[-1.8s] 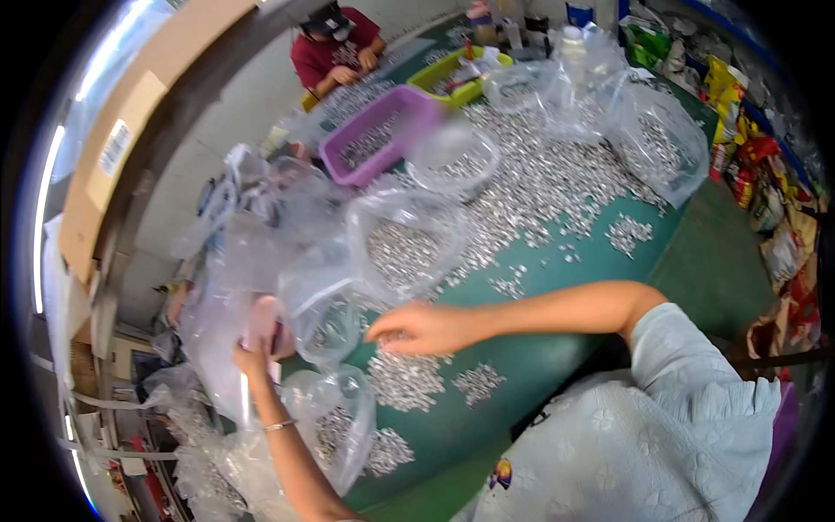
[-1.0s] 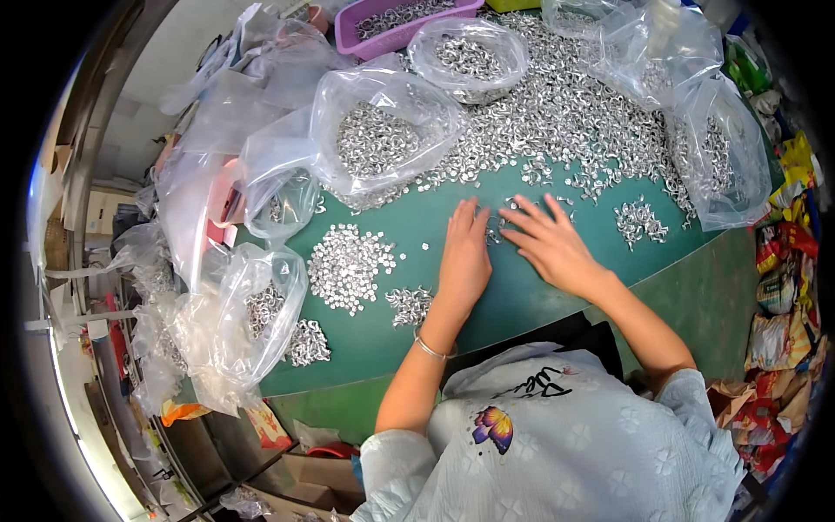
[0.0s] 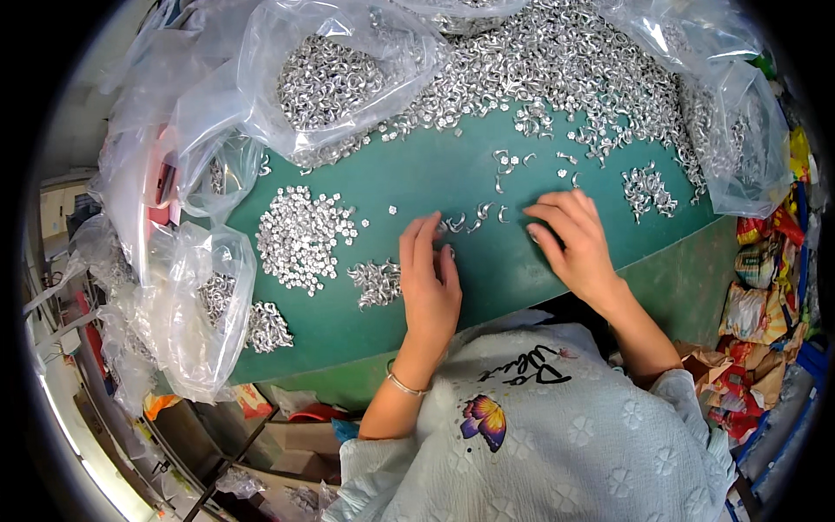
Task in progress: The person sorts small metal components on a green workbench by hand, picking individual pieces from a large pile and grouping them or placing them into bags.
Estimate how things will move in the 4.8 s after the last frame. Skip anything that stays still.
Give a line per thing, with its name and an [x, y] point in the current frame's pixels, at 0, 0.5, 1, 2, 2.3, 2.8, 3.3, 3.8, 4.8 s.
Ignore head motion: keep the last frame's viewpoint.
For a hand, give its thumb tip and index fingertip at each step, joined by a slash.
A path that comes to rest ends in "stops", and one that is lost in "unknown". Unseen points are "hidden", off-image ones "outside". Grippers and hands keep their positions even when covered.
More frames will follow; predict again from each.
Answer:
silver ring-shaped metal piece: hidden hidden hidden hidden hidden [499, 169] [473, 199] [473, 199] [498, 201]
small bunch of curved metal pieces: [463, 222] [463, 222] [463, 222] [486, 227] [469, 232] [464, 232] stops
left hand: [446, 250]/[439, 215] [459, 264]/[447, 236] [473, 250]/[461, 215] [515, 250]/[512, 238] [483, 252]/[478, 239] [491, 183]/[491, 156] [437, 243]/[437, 213] [449, 270]/[436, 247] [445, 258]/[416, 223]
right hand: [530, 231]/[532, 215] [502, 223]/[494, 201] [531, 225]/[532, 206] [520, 208]/[520, 198] [615, 204]/[620, 194] [537, 199]/[535, 189] [526, 208]/[526, 191] [509, 226]/[515, 221] [511, 206]/[510, 198]

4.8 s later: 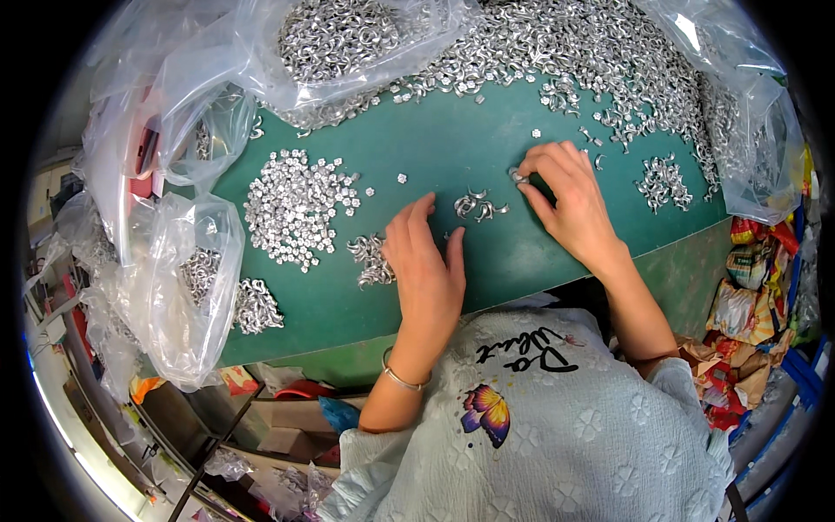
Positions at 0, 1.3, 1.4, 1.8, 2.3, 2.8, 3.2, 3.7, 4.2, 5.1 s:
silver ring-shaped metal piece: [517, 176] [526, 171] [531, 167] [528, 167] hidden hidden hidden hidden hidden hidden
left hand: [454, 234]/[427, 194] [476, 232]/[470, 205] [470, 234]/[459, 198] [513, 215]/[498, 174] [469, 234]/[467, 223] [484, 205]/[481, 157] [505, 91]/[516, 46] [503, 190]/[520, 147] [518, 192]/[529, 175] [472, 170]/[469, 138]
right hand: [529, 183]/[529, 175] [531, 177]/[534, 169] [543, 159]/[547, 152] [528, 178]/[529, 166] [436, 165]/[427, 151] [563, 49]/[583, 24] [520, 114]/[528, 73] [564, 195]/[557, 176] [559, 149]/[558, 138] [514, 102]/[513, 96]

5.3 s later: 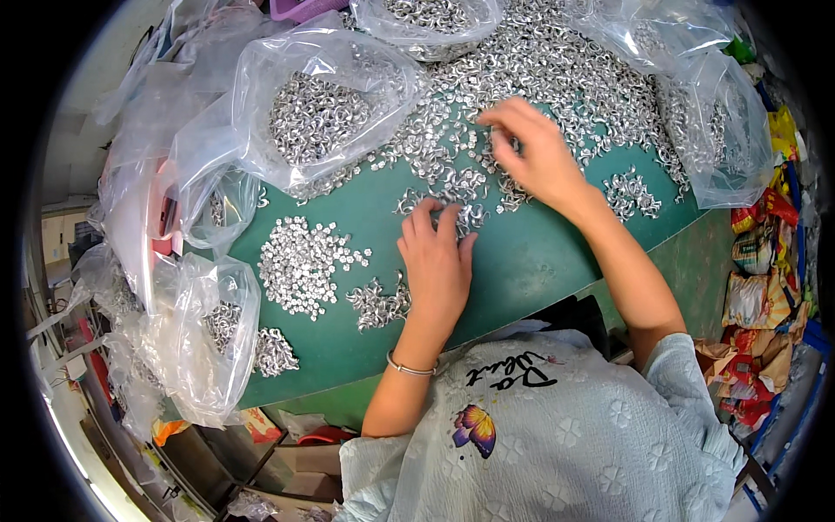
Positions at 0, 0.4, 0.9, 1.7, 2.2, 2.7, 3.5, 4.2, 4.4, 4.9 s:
left hand: [462, 236]/[454, 206] [441, 229]/[431, 198] [452, 220]/[443, 197] [481, 221]/[481, 197] [475, 202]/[478, 189] [417, 181]/[413, 171] [466, 227]/[468, 206] [491, 214]/[489, 196] [479, 219]/[479, 204] [482, 244]/[480, 223]
right hand: [493, 137]/[484, 126] [492, 200]/[484, 191] [495, 190]/[487, 182] [565, 194]/[567, 169] [537, 162]/[529, 145] [561, 175]/[560, 162] [520, 206]/[524, 195] [543, 209]/[547, 196] [543, 204]/[542, 186] [532, 227]/[529, 209]

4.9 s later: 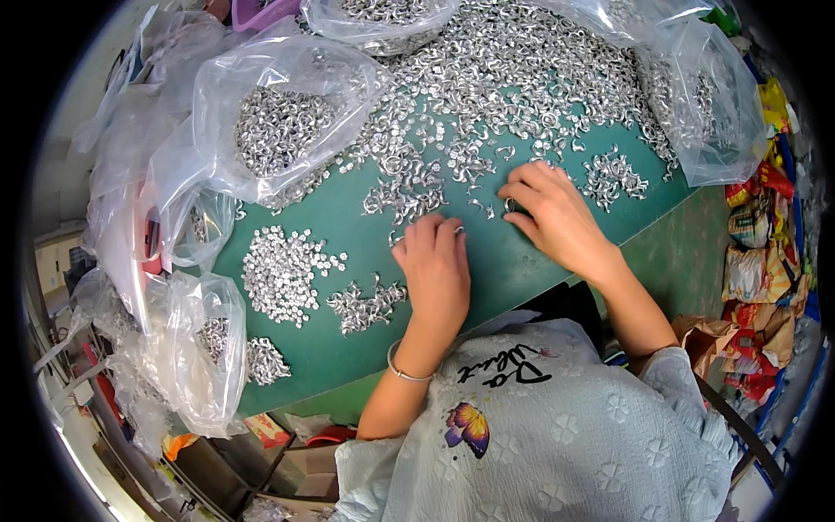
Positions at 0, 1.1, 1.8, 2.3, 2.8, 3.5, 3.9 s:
small curved silver metal piece: hidden hidden hidden hidden [440, 154] [375, 209] [364, 225]
left hand: [461, 238]/[456, 217] [416, 234]/[406, 211] [400, 265]/[388, 246] [366, 263]/[357, 241] [342, 262]/[331, 246] [347, 254]/[330, 246] [324, 254]/[317, 254]
right hand: [511, 217]/[507, 198] [455, 208]/[446, 194] [437, 229]/[439, 222] [424, 167]/[434, 155] [430, 168]/[434, 152] [376, 209]/[370, 203] [366, 226]/[358, 223]

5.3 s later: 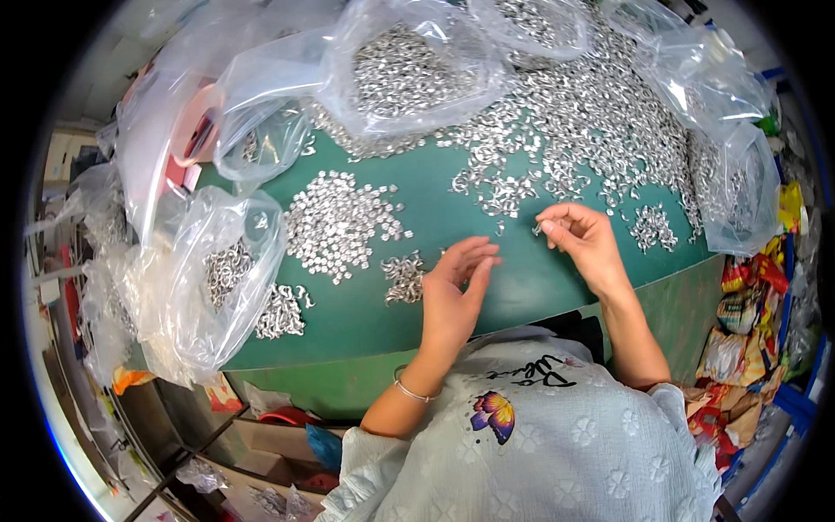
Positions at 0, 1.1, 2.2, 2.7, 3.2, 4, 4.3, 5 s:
small curved silver metal piece: hidden hidden hidden hidden hidden [593, 159] [619, 173] hidden
left hand: [487, 260]/[484, 239] [341, 291]/[329, 276] [487, 229]/[485, 208] [447, 230]/[443, 206] [487, 202]/[492, 177] [532, 181]/[536, 164] [541, 180]/[542, 172] [536, 179]/[542, 148]
right hand: [540, 226]/[536, 223] [538, 217]/[538, 203] [532, 213]/[531, 202] [551, 191]/[547, 178] [500, 156]/[502, 149] [601, 148]/[587, 147] [624, 167]/[615, 165] [639, 27]/[627, 20]

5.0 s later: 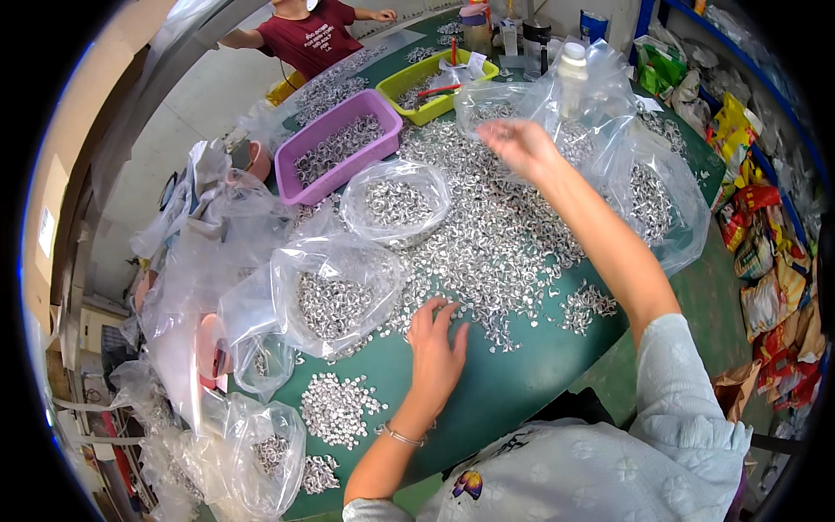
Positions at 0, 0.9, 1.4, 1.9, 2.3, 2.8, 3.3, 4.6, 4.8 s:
small curved silver metal piece: hidden hidden [537, 271] [511, 99] hidden hidden hidden hidden hidden
left hand: [463, 328]/[456, 304] [443, 344]/[439, 318] [485, 361]/[485, 333] [489, 357]/[487, 331] [473, 357]/[463, 324] [510, 344]/[508, 311] [430, 337]/[406, 312] [462, 359]/[466, 324] [470, 365]/[471, 334]
right hand: [501, 121]/[491, 118] [478, 347]/[468, 329] [538, 268]/[540, 261] [518, 115]/[510, 110] [492, 350]/[469, 329] [491, 258]/[476, 243] [483, 288]/[461, 266] [503, 336]/[485, 326] [512, 312]/[501, 295]

